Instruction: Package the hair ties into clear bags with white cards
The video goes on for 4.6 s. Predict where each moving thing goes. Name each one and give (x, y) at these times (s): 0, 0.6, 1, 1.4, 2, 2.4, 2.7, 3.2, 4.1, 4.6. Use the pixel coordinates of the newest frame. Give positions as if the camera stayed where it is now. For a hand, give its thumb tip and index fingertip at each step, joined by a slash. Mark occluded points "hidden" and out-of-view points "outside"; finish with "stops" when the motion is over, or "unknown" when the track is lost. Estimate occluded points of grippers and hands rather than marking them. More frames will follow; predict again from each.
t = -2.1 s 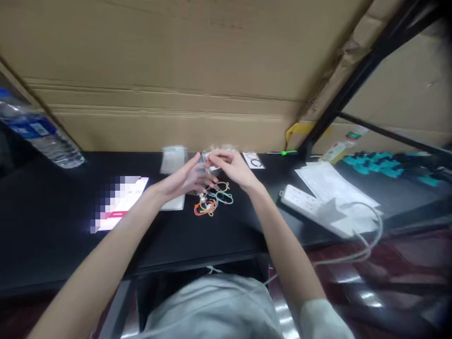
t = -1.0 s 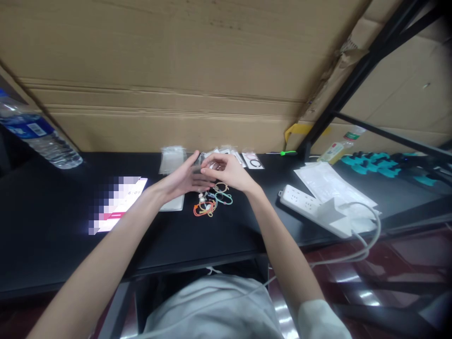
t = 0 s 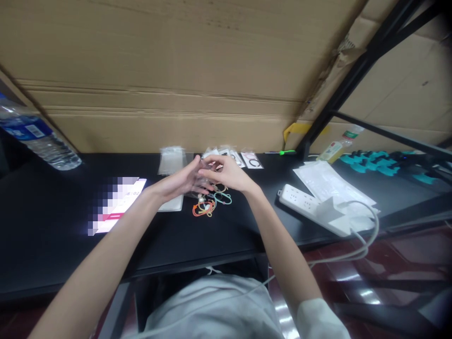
clear plastic bag: (200, 177) (170, 151) (170, 152) (173, 151) (191, 166) (198, 166) (201, 168) (197, 170) (194, 173) (192, 172)
white backing card: (172, 204) (172, 204) (170, 196) (179, 191) (216, 136) (223, 136) (211, 145) (204, 158) (194, 178) (192, 178)
left hand: (201, 155)/(217, 173) (153, 133)/(181, 139) (149, 131)/(180, 137) (154, 131)/(185, 138) (185, 143)/(206, 157) (192, 147)/(214, 162) (190, 147)/(215, 161) (187, 146)/(216, 160) (183, 145)/(212, 160) (179, 144)/(208, 162)
right hand: (199, 173)/(198, 169) (179, 187)/(187, 184) (175, 187)/(185, 185) (186, 176)/(189, 174) (234, 130)/(235, 125) (238, 129)/(241, 125) (226, 137)/(229, 132) (217, 144)/(218, 139) (212, 146)/(208, 159) (202, 161)/(205, 158)

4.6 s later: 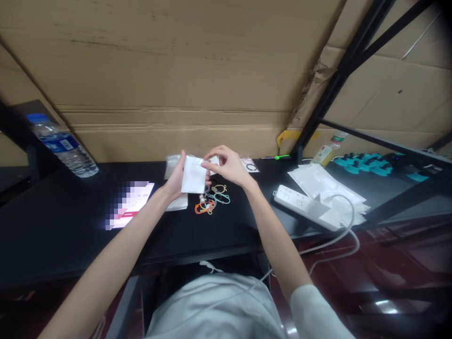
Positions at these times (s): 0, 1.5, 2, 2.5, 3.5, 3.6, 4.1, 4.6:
beige hair tie with charm: (220, 188) (219, 168) (214, 159) (200, 170) (195, 175) (195, 176) (196, 179) (192, 173)
left hand: (183, 151)/(208, 166) (184, 151)/(211, 164) (197, 157)/(215, 175) (194, 156)/(214, 172) (185, 153)/(206, 163) (184, 153)/(206, 162) (177, 150)/(212, 159) (176, 149)/(209, 159)
right hand: (202, 164)/(205, 162) (223, 163)/(224, 166) (216, 153)/(221, 156) (203, 163)/(208, 164) (187, 157)/(200, 164) (190, 165)/(201, 166) (198, 182)/(201, 174) (194, 170)/(194, 164)

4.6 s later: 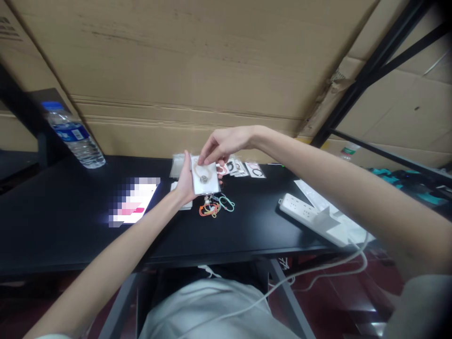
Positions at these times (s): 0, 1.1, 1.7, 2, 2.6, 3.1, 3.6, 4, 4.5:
clear plastic bag: (205, 175) (205, 176) (208, 179) (208, 181) (209, 179) (213, 181) (216, 177) (215, 178) (219, 179)
white backing card: (205, 176) (205, 177) (208, 180) (208, 182) (209, 181) (213, 182) (216, 179) (215, 179) (219, 180)
beige hair tie with charm: (203, 174) (204, 184) (208, 188) (207, 189) (209, 188) (213, 188) (215, 183) (215, 184) (220, 184)
left hand: (187, 147)/(219, 161) (192, 148)/(219, 164) (195, 150)/(223, 169) (195, 151)/(223, 170) (209, 157)/(223, 174) (219, 167)/(222, 171) (214, 165)/(210, 161) (214, 164)/(214, 162) (214, 167)/(217, 168)
right hand: (205, 171)/(204, 165) (197, 157)/(200, 160) (214, 163)/(206, 163) (213, 165)/(206, 166) (219, 158)/(218, 151) (220, 167)/(219, 166) (223, 165)/(229, 163) (222, 168)/(224, 160) (224, 164)/(222, 164)

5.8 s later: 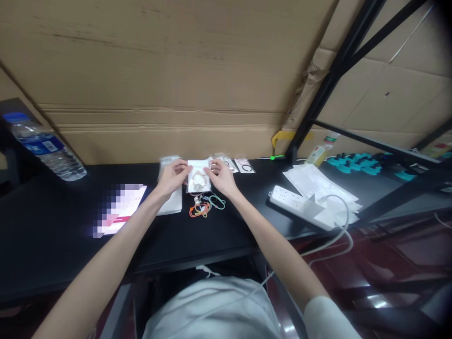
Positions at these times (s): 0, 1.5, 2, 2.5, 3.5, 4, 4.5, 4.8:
clear plastic bag: (199, 176) (203, 168) (202, 168) (201, 166) hidden hidden hidden hidden
white backing card: (199, 176) (203, 168) (202, 168) (201, 166) hidden hidden hidden hidden
beige hair tie with charm: (199, 180) (204, 170) (204, 171) (202, 169) hidden hidden hidden hidden
clear plastic bag: (170, 163) (170, 163) (173, 168) (174, 168) (193, 171) (196, 178) stops
left hand: (196, 168)/(190, 166) (178, 174)/(167, 168) (178, 176)/(167, 169) (174, 176)/(165, 167) (193, 183)/(196, 170) (198, 184)/(203, 163) (196, 183)/(202, 162) (200, 176)/(203, 163)
right hand: (204, 168)/(209, 165) (214, 167)/(212, 163) (207, 175)/(203, 172) (204, 170)/(203, 168) (201, 165)/(203, 157) (198, 166)/(201, 166) (200, 167)/(199, 161) (201, 164)/(202, 159)

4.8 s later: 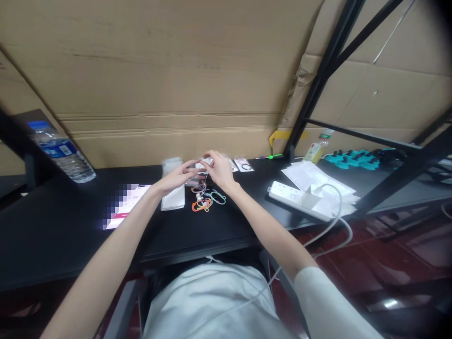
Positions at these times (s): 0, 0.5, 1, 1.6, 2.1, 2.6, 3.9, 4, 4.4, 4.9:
clear plastic bag: (197, 173) (196, 167) (195, 170) (197, 173) (199, 175) (197, 174) (199, 181) (199, 181) (197, 179) (176, 151)
left hand: (201, 172)/(204, 161) (193, 157)/(203, 163) (191, 153)/(204, 162) (191, 155)/(206, 160) (193, 157)/(207, 161) (196, 158)/(208, 167) (203, 174)/(212, 175) (203, 172)/(212, 179) (202, 167)/(210, 178) (175, 143)/(184, 149)
right hand: (202, 161)/(203, 157) (200, 160)/(202, 157) (197, 160)/(198, 155) (200, 162)/(198, 159) (199, 164)/(200, 164) (201, 161)/(198, 158) (193, 184)/(192, 183) (196, 182)/(193, 181) (201, 170)/(199, 175) (199, 167)/(200, 171)

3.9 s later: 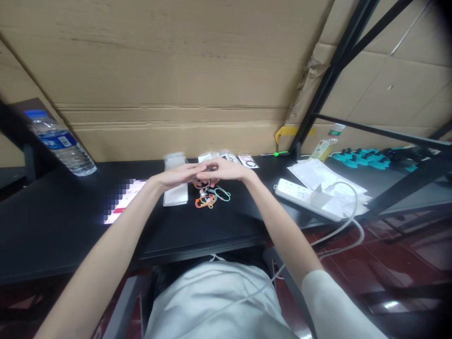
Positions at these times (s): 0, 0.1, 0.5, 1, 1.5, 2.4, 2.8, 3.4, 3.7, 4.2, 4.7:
clear plastic bag: (203, 176) (202, 176) (201, 174) (178, 144) (173, 145) (173, 144) (192, 159) (201, 169) (202, 169) (202, 172) (199, 170)
white backing card: (176, 194) (176, 194) (176, 194) (176, 194) (176, 194) (196, 177) (220, 136) (218, 136) (220, 135) (215, 141) (214, 140)
left hand: (207, 169)/(216, 170) (207, 167)/(216, 175) (206, 162)/(214, 174) (178, 136)/(187, 143) (169, 133)/(183, 139) (164, 130)/(186, 139) (191, 145)/(206, 155) (199, 149)/(219, 165) stops
right hand: (197, 179)/(195, 178) (199, 177)/(196, 176) (205, 165)/(202, 170) (203, 162)/(203, 166) (175, 193)/(188, 181) (199, 168)/(198, 164) (226, 134)/(229, 129) (226, 135)/(229, 128) (227, 135)/(231, 128) (222, 135)/(223, 128) (221, 137)/(225, 129)

